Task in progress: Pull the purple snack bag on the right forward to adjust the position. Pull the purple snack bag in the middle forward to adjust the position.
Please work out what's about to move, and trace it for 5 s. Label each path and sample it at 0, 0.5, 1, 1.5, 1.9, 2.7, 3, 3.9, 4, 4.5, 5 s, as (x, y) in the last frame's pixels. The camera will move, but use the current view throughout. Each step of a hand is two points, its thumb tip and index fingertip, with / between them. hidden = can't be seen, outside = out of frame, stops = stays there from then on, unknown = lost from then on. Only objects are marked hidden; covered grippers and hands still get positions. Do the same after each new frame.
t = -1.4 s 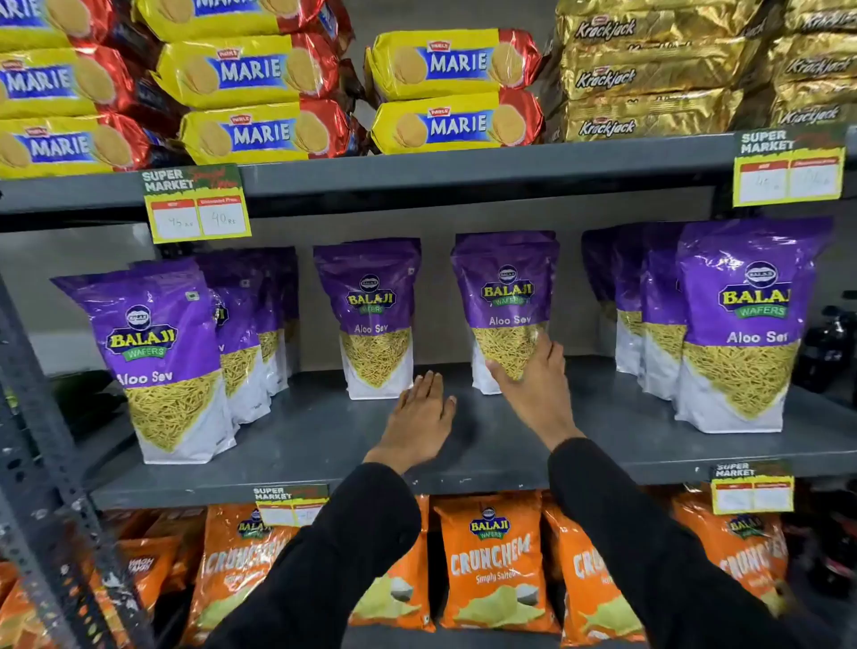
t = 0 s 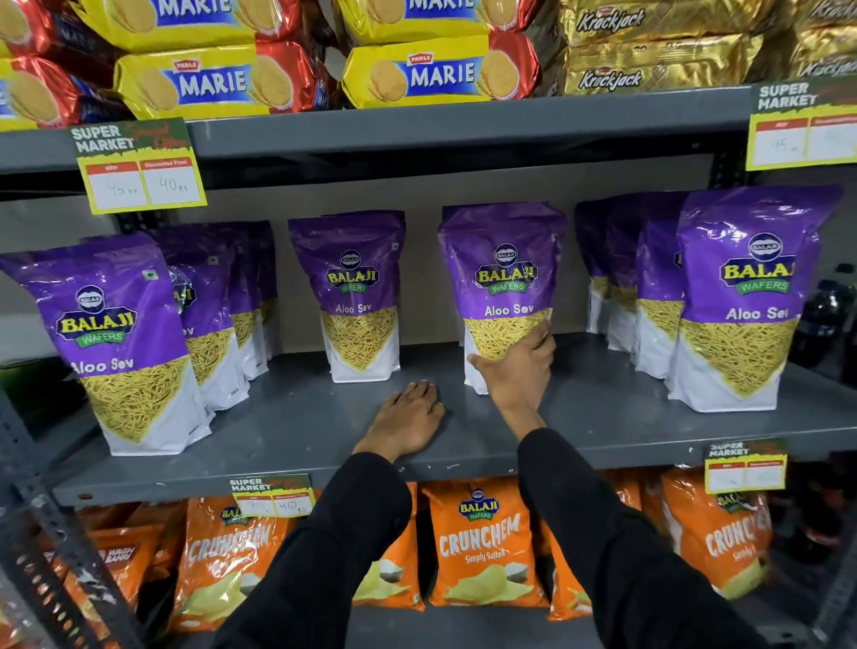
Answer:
purple Balaji Aloo Sev snack bag: (503, 298) (519, 310) (523, 315) (512, 315) stops
purple Balaji Aloo Sev snack bag: (355, 297) (355, 297) (355, 297) (355, 297) (355, 297) (355, 297) (355, 297) (349, 297) (351, 297) (348, 307) (333, 327)
left hand: (439, 403)/(433, 385) (437, 405)/(431, 387) (438, 405)/(432, 395) (440, 406)/(432, 391) (439, 405)/(432, 395) (440, 406)/(433, 397) (396, 412)/(392, 397) (286, 417)/(286, 396) stops
right hand: (468, 358)/(549, 327) (481, 378)/(570, 342) (481, 384)/(573, 349) (471, 383)/(563, 347) (478, 381)/(568, 350) (476, 381)/(567, 350) (450, 419)/(472, 390) (312, 350)/(393, 319) (314, 354)/(393, 321) (309, 370)/(386, 334) (292, 399)/(382, 354)

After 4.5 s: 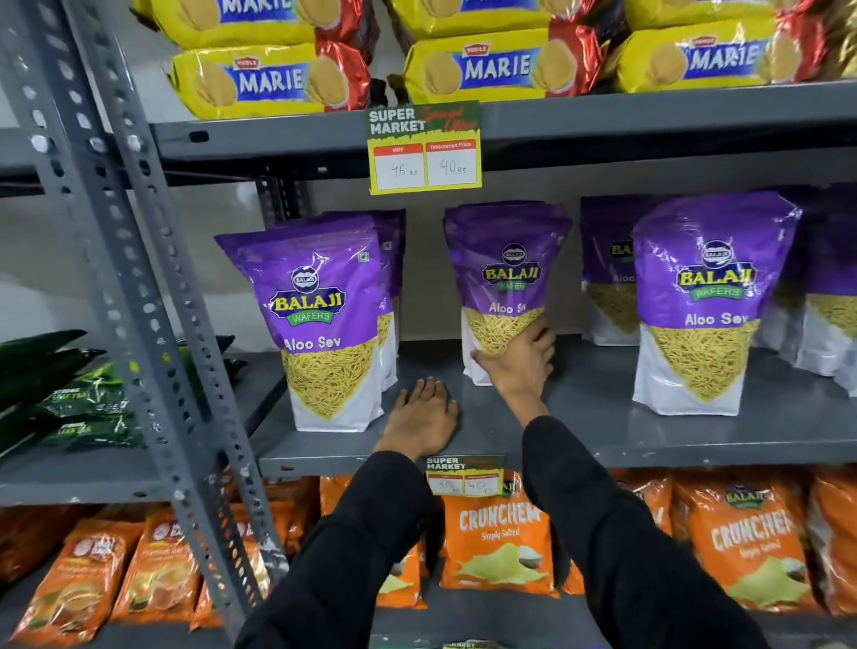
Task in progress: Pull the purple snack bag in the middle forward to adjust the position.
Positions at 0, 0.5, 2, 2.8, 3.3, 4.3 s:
purple Balaji Aloo Sev snack bag: (506, 294) (514, 313) (524, 325) (512, 314) (513, 316) (519, 314)
right hand: (468, 355)/(544, 322) (476, 382)/(563, 341) (496, 407)/(581, 367) (476, 386)/(560, 352) (478, 388)/(560, 351) (482, 388)/(573, 351)

